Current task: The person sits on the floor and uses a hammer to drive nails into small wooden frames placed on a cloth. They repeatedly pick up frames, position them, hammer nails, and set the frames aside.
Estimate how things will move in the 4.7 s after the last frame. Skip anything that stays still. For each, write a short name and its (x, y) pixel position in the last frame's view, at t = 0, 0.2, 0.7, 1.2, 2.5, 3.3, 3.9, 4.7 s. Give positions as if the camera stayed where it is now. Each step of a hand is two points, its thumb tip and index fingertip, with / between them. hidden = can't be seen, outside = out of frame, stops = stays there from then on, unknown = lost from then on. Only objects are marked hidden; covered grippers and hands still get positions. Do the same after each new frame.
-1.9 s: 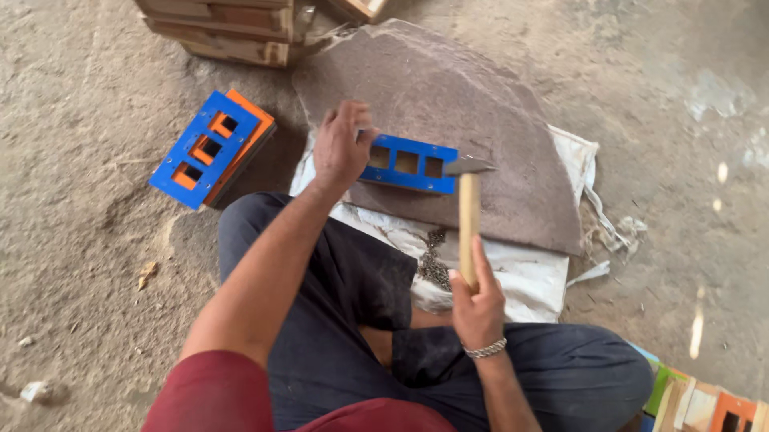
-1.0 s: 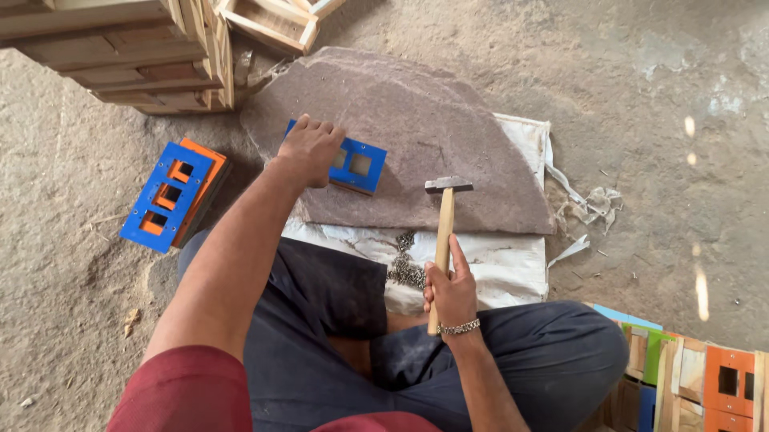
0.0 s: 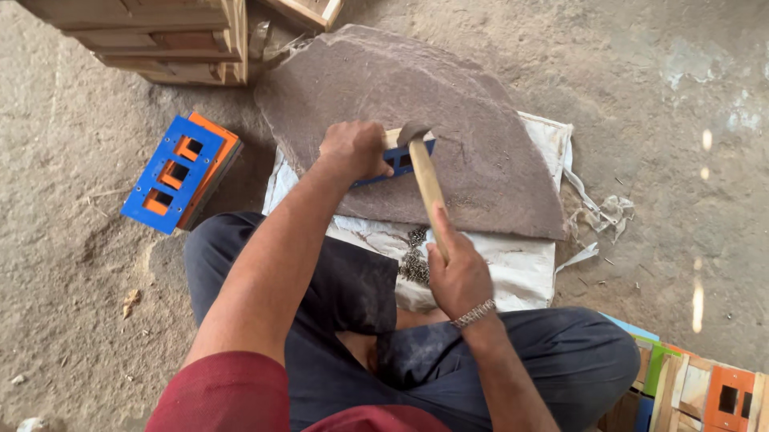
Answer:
hammer with wooden handle: (429, 186) (439, 170) (464, 166) (453, 166) (445, 203) (455, 230) stops
wooden box with blue three-hole top: (387, 156) (385, 155) (389, 154) (389, 154) (375, 182) (366, 164) stops
left hand: (390, 176)/(376, 151) (389, 175)/(376, 150) (389, 176)/(376, 152) (390, 176)/(376, 150) (372, 202)/(368, 166) (378, 171)/(371, 127) (413, 273)/(410, 271) (381, 158)/(383, 154)
right hand: (433, 245)/(446, 203) (438, 241)/(453, 198) (456, 229)/(473, 190) (447, 232)/(463, 186) (447, 276)/(463, 232) (441, 269)/(464, 233) (445, 257)/(462, 226) (442, 257)/(459, 226)

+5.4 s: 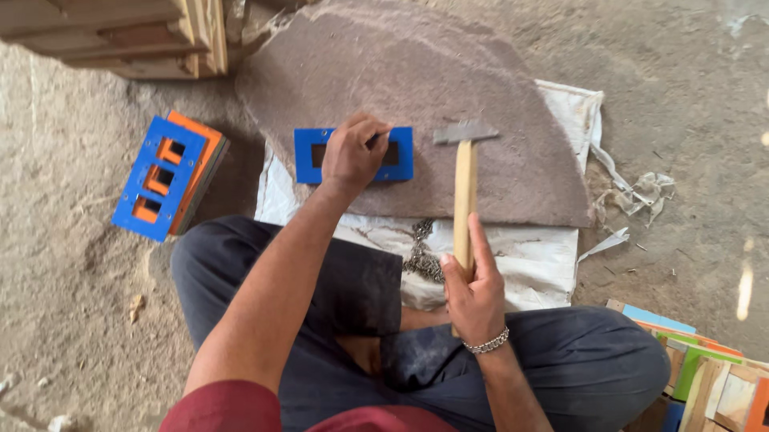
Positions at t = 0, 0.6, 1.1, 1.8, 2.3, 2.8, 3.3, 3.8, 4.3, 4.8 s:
hammer with wooden handle: (464, 194) (429, 187) (429, 174) (433, 181) (547, 251) (433, 173) (470, 214) stops
left hand: (386, 136)/(386, 129) (387, 134)/(389, 117) (387, 133)/(384, 102) (386, 132)/(374, 96) (372, 126)/(366, 106) (374, 129)/(366, 112) (424, 219)/(427, 210) (415, 255)/(413, 250) (394, 209)/(407, 209) (333, 124)/(330, 122)
right hand: (444, 257)/(473, 216) (423, 244)/(439, 200) (427, 236)/(440, 193) (428, 238)/(445, 194) (441, 237)/(450, 217) (434, 228)/(453, 193) (451, 247)/(477, 212) (449, 243)/(475, 211) (449, 243)/(476, 209) (452, 246)/(482, 211)

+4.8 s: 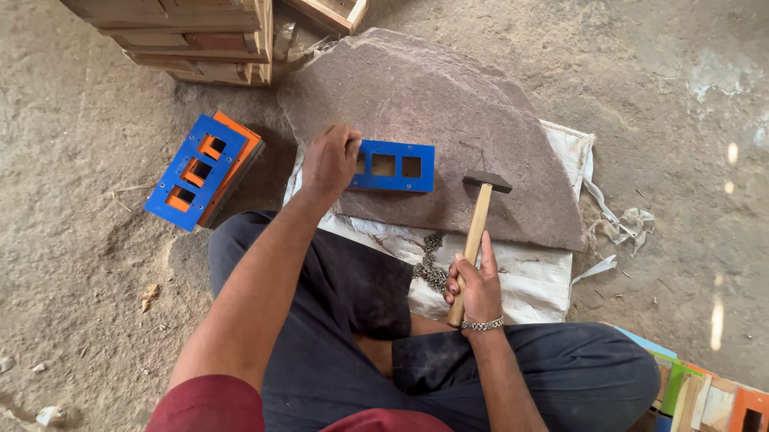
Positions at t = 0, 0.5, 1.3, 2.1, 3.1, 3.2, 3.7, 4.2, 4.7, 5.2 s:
hammer with wooden handle: (476, 230) (452, 215) (400, 182) (405, 183) (493, 140) (661, 244) (417, 167) (489, 244) (484, 234) (479, 236)
wooden box with blue three-hole top: (383, 166) (383, 166) (383, 166) (383, 166) (383, 166) (383, 166) (383, 166) (383, 172) (454, 221) (450, 200)
left hand: (358, 139)/(355, 137) (363, 146)/(364, 142) (361, 143)/(349, 112) (362, 144)/(343, 109) (346, 143)/(332, 111) (344, 142)/(333, 113) (346, 141)/(340, 122) (388, 192)/(400, 146) (456, 244)/(422, 166) (453, 244)/(418, 166)
right hand: (458, 259)/(485, 231) (438, 269)/(464, 233) (403, 236)/(411, 194) (406, 239)/(416, 197) (472, 224)/(490, 185) (536, 240)/(576, 207) (408, 231)/(421, 196) (464, 277)/(496, 244) (460, 262)/(490, 234) (458, 262)/(487, 237)

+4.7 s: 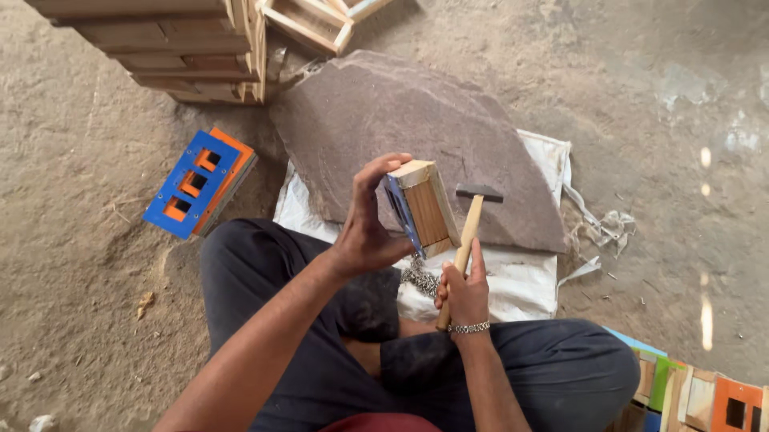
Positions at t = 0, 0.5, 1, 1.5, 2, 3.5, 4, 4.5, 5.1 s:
hammer with wooden handle: (467, 238) (465, 240) (457, 238) (450, 236) (451, 242) (447, 237) (443, 236) (451, 191) (425, 214)
wooden box with blue three-hole top: (421, 209) (419, 193) (658, 342) outside hidden hidden hidden hidden hidden
open wooden frame: (308, 23) (308, 23) (308, 23) (308, 23) (308, 23) (369, 193) (376, 165) (379, 163) (409, 172)
left hand: (433, 240)/(393, 163) (431, 240)/(394, 168) (598, 361)/(624, 296) outside (456, 191)/(460, 187) (369, 187)/(373, 169) (362, 189)/(370, 145) (358, 185)/(374, 143) (372, 187)/(365, 166)
right hand: (445, 265)/(474, 238) (444, 265)/(472, 241) (417, 258)/(433, 239) (419, 259)/(426, 244) (422, 264)/(432, 252) (436, 256)/(427, 246) (427, 260)/(448, 235) (434, 236)/(463, 198) (418, 284)/(441, 241)

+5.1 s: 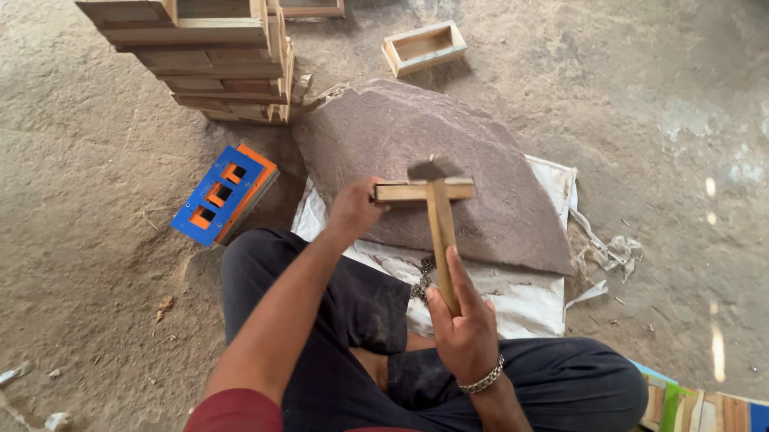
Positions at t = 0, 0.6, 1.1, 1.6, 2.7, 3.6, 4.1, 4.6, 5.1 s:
hammer with wooden handle: (442, 230) (449, 223) (465, 234) (469, 238) (471, 235) (471, 235) (471, 235) (467, 241) (478, 238)
open wooden frame: (424, 192) (413, 198) (399, 190) (399, 190) (392, 211) (391, 205) stops
blue three-hole plate: (217, 194) (217, 194) (220, 186) (375, 180) (390, 201) stops
left hand: (388, 205)/(382, 185) (385, 213)/(375, 199) (253, 204)/(225, 170) (384, 207)/(392, 172) (354, 226)/(344, 163) (367, 221)/(351, 196) (372, 215)/(359, 200) (418, 298)/(423, 286) (427, 297)/(426, 294)
right hand: (432, 300)/(456, 258) (435, 270)/(467, 230) (448, 254)/(468, 230) (449, 258)/(481, 241) (424, 239)/(435, 180) (415, 234)/(458, 181) (409, 229)/(454, 182) (441, 292)/(483, 257) (465, 278)/(475, 259)

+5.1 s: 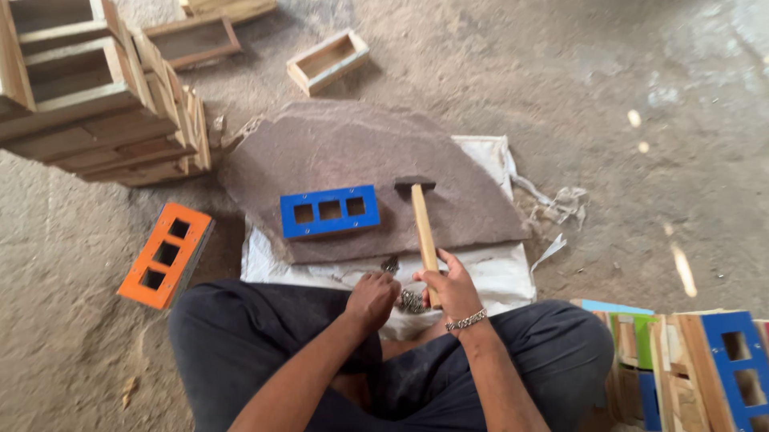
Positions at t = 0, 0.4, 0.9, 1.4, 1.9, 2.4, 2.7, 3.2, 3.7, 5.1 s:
hammer with wooden handle: (424, 228) (420, 230) (416, 232) (414, 232) (399, 232) (389, 224) (390, 217) (386, 224) (573, 257) (437, 242)
left hand: (397, 298)/(395, 295) (369, 252)/(369, 247) (348, 194)/(349, 186) (354, 199)/(354, 194) (354, 200)/(357, 194) (354, 196)/(339, 185) (355, 196)/(339, 185) (355, 196)/(338, 183) (342, 195)/(334, 179) (300, 242)/(296, 179)
right hand: (422, 270)/(431, 248) (416, 272)/(422, 252) (407, 279)/(416, 259) (415, 257)/(414, 244) (404, 285)/(419, 245) (400, 277)/(406, 238) (401, 275)/(407, 237) (400, 278)/(406, 239) (490, 260)/(550, 229) (432, 262)/(430, 258)

